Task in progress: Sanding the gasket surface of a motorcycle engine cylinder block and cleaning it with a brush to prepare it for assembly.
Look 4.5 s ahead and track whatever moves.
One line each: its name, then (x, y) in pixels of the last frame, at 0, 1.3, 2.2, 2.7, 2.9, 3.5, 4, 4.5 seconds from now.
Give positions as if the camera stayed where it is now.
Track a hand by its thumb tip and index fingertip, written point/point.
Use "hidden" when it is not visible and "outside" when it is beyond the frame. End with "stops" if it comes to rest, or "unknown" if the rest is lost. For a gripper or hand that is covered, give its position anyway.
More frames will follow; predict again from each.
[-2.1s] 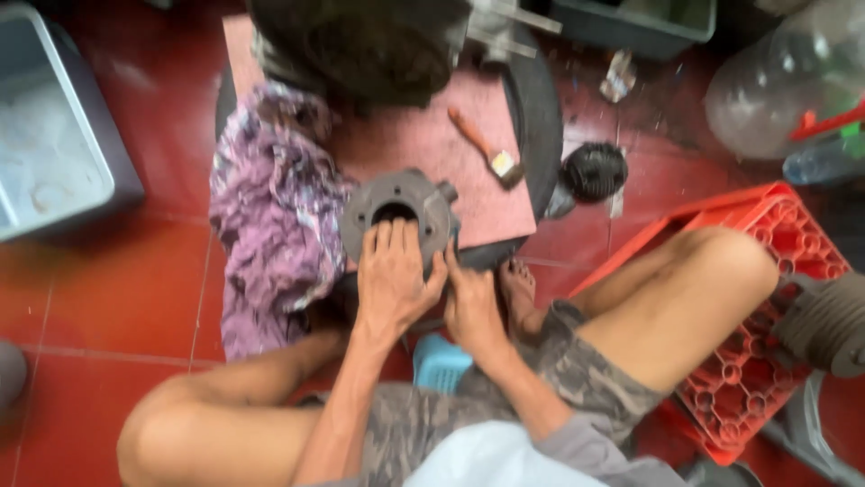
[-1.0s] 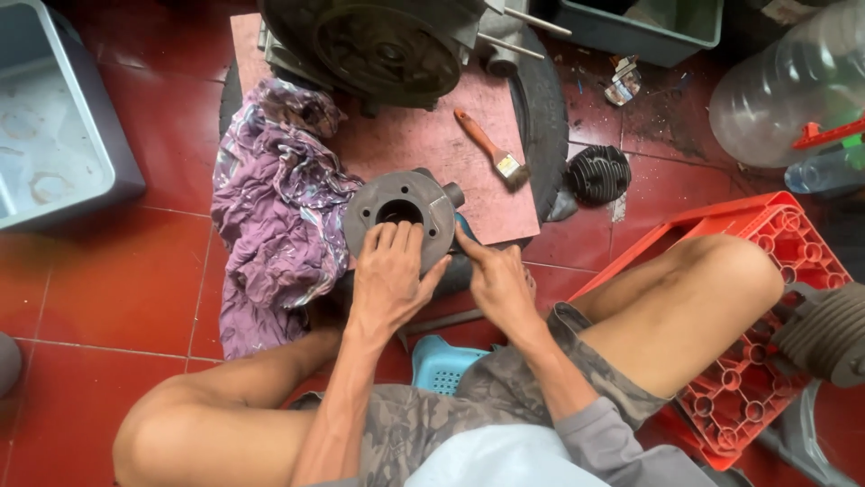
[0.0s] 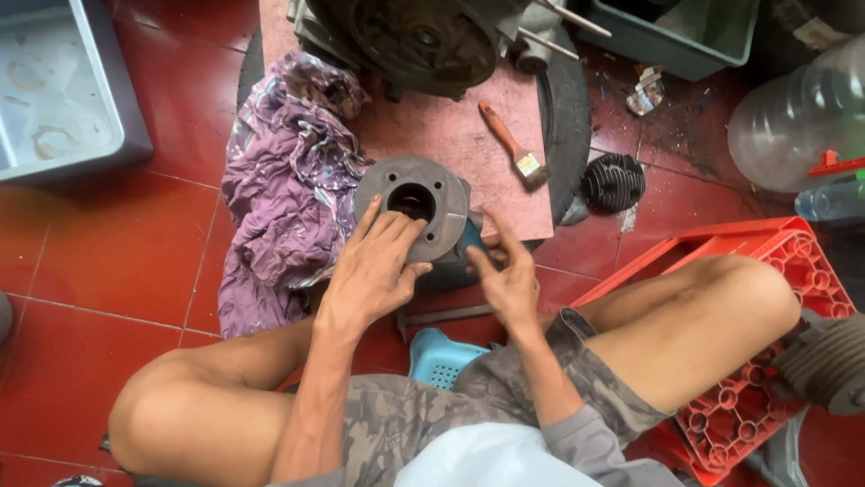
folded blue-backed sandpaper: (472, 238) (465, 255) (469, 249) hidden hidden hidden hidden (526, 215)
left hand: (432, 268)/(421, 224) (451, 258)/(427, 222) (461, 249)/(429, 221) (458, 249)/(434, 216) (448, 249)/(434, 216) (446, 249)/(433, 215) (445, 247)/(433, 214) (454, 260)/(427, 220)
right hand: (470, 252)/(486, 227) (463, 241)/(466, 241) (457, 252)/(460, 248) (466, 237)/(470, 238) (459, 252)/(462, 252) (457, 256)/(463, 251) (441, 283)/(446, 283) (517, 219)/(524, 203)

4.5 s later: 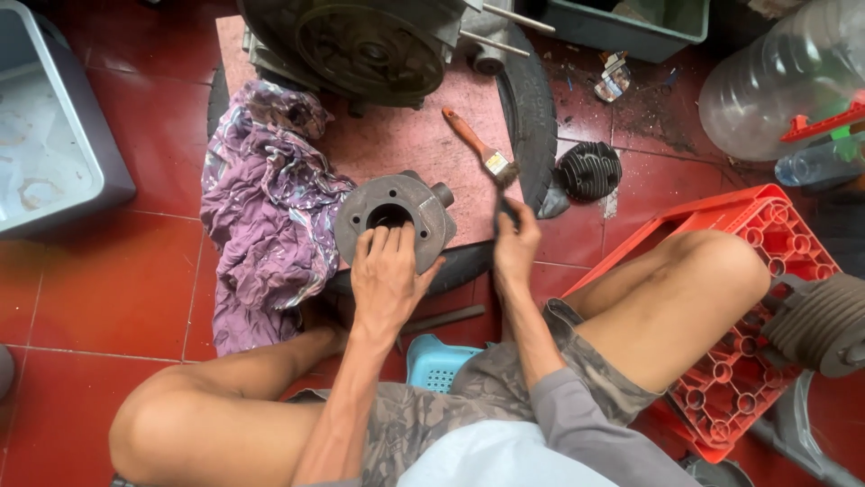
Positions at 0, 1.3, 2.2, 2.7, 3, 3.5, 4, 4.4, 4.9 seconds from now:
orange-handled paintbrush: (481, 147) (522, 224) (485, 275) (484, 287) (486, 246) (478, 271) (472, 301) (480, 281) (472, 247)
folded blue-backed sandpaper: (507, 208) (462, 206) stops
left hand: (441, 259)/(409, 223) (414, 277)/(404, 222) (410, 268)/(408, 222) stops
right hand: (501, 213)/(505, 197) (498, 219)/(506, 226) (469, 254)/(478, 264) (461, 266)/(463, 278) (477, 239)/(484, 244) (462, 253)/(464, 265) (448, 276)/(446, 306) (462, 252)/(457, 276) (454, 235)/(449, 222)

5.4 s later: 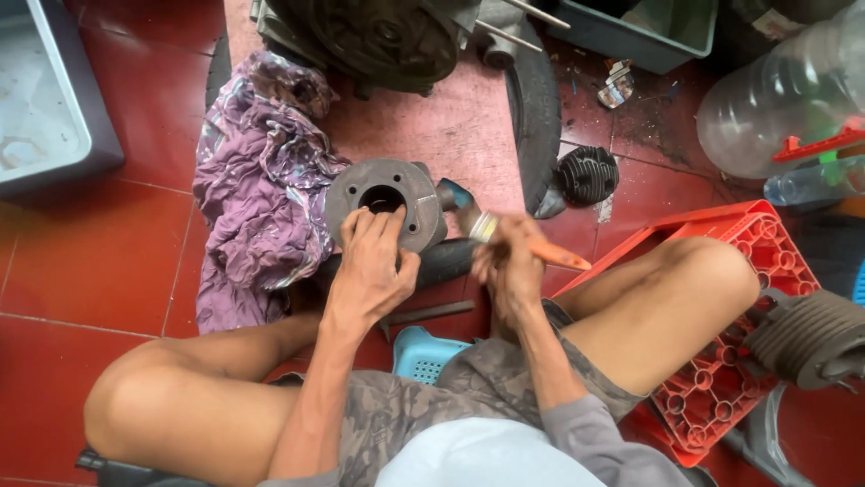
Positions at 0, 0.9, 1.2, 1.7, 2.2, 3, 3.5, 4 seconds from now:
orange-handled paintbrush: (520, 241) (508, 258) (477, 283) hidden hidden (509, 261) (491, 294) (556, 260)
left hand: (404, 254)/(404, 205) (407, 255)/(404, 208) (405, 252)/(405, 208) (409, 253)/(416, 216) (412, 247)/(419, 210) (420, 243)/(414, 209) (449, 230)/(405, 216) (423, 246)/(392, 225)
right hand: (493, 225)/(490, 229) (501, 232)/(486, 227) (444, 270)/(436, 272) (370, 436)/(370, 371) (360, 379)/(348, 351) (502, 230)/(456, 255) (465, 254)/(452, 261) (554, 231)/(517, 237)

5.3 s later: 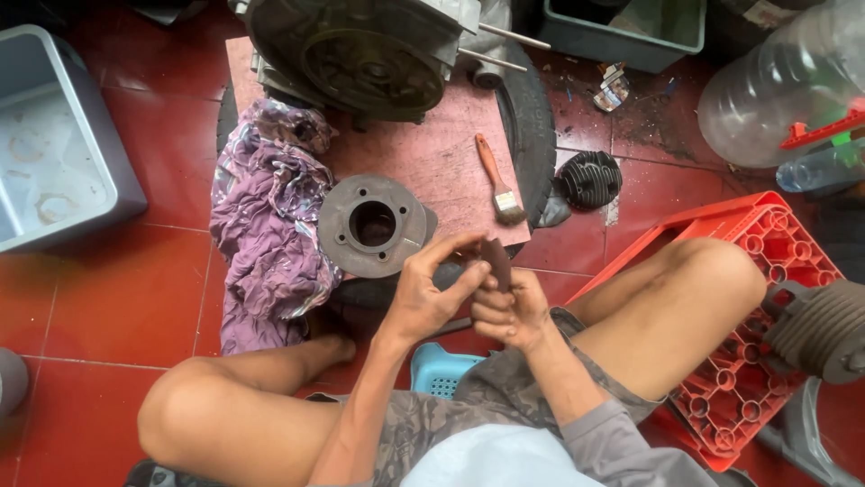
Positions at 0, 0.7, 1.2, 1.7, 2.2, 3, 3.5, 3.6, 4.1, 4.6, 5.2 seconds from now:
orange-handled paintbrush: (497, 181) (497, 174) (505, 210) (491, 203) (491, 212) (503, 243) (496, 282) (492, 278) (494, 254) (500, 278) (489, 259)
folded blue-backed sandpaper: (496, 262) (480, 270) (499, 260) (481, 248) (481, 243) (479, 234) (487, 237) (486, 235) (481, 235) (490, 234) (476, 236)
left hand: (487, 270)/(485, 239) (482, 254)/(482, 246) (493, 250)/(487, 236) (493, 270)/(481, 241) (487, 277)/(488, 248) (486, 265)/(484, 253) (483, 269)/(485, 263) (483, 267)/(485, 263) (488, 267)/(486, 260) (489, 265)/(489, 260) (486, 266)/(482, 263)
right hand: (497, 268)/(496, 278) (496, 195)/(508, 181) (496, 223)/(498, 224) (480, 232)/(501, 224) (479, 231)/(489, 229) (490, 247)/(491, 235) (485, 273)/(483, 246) (482, 271)/(477, 242) (482, 258)/(479, 227) (486, 277)/(481, 248) (481, 260)/(474, 232)

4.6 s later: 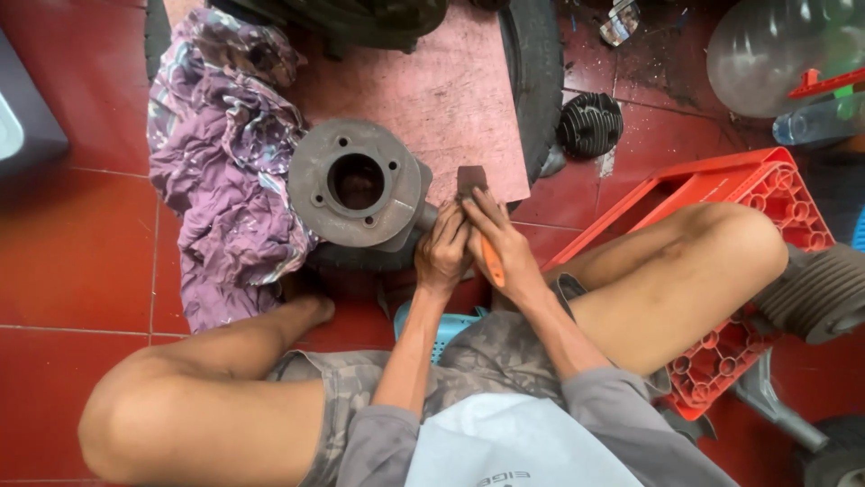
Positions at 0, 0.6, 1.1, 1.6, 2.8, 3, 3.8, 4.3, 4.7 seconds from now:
orange-handled paintbrush: (484, 238) (472, 216) (480, 238) (533, 132) (494, 145) stops
folded blue-backed sandpaper: (472, 183) (458, 185) (464, 182) (464, 207) (432, 216) (432, 213) (428, 217) (422, 209) (419, 223)
left hand: (471, 221)/(472, 214) (468, 222)/(464, 218) (468, 220)/(465, 215) (465, 235)/(467, 217) (327, 228)/(306, 175) (354, 177)/(345, 138) (366, 199)/(378, 150) (365, 214)/(374, 156) (379, 224)/(374, 145)
right hand: (468, 235)/(463, 202) (462, 215)/(455, 183) (466, 228)/(457, 200) (526, 99)/(524, 133) (423, 182)/(422, 174) (420, 179)/(417, 168) (422, 181)/(420, 171) (423, 168)/(420, 162) (418, 181)/(419, 177)

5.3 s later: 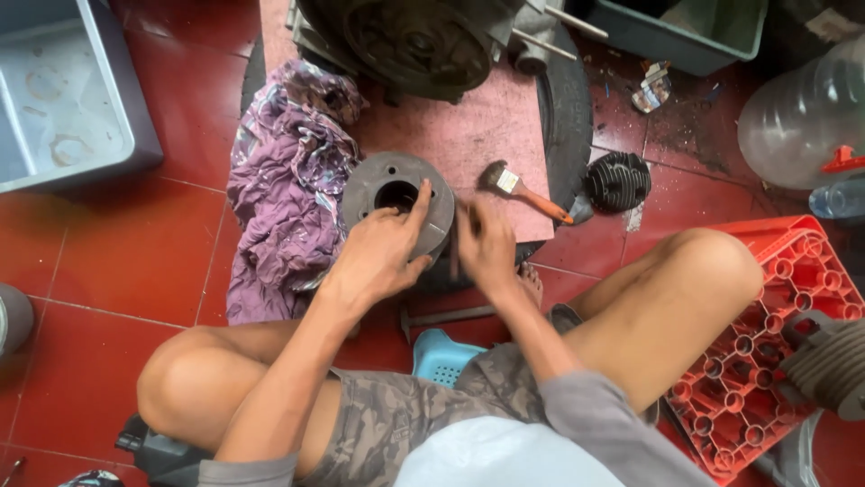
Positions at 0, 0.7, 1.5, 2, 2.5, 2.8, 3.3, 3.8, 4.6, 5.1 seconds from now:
grey metal cylinder block: (397, 206) (396, 206) (395, 205) (394, 207) (390, 208) (395, 189) (394, 190) (407, 185) (401, 196) (400, 195)
folded blue-backed sandpaper: (456, 248) (459, 229) (454, 242) (458, 263) (458, 226) (442, 261) (449, 251) (451, 244) (441, 274) (437, 274)
left hand: (420, 265)/(422, 186) (418, 264)/(421, 187) (422, 264)/(422, 177) (404, 267)/(423, 187) (450, 247)/(403, 168) (426, 261)/(435, 170) (433, 242)/(437, 167) (446, 225)/(448, 161) (443, 196)/(432, 149) (439, 192)/(431, 146)
right hand: (459, 209)/(459, 208) (457, 183)/(455, 180) (454, 199)/(454, 199) (454, 226)/(452, 220) (446, 192)/(445, 183) (454, 233)/(452, 228) (455, 212)/(453, 208) (466, 207)/(463, 205) (450, 243)/(449, 240) (451, 243)/(452, 235)

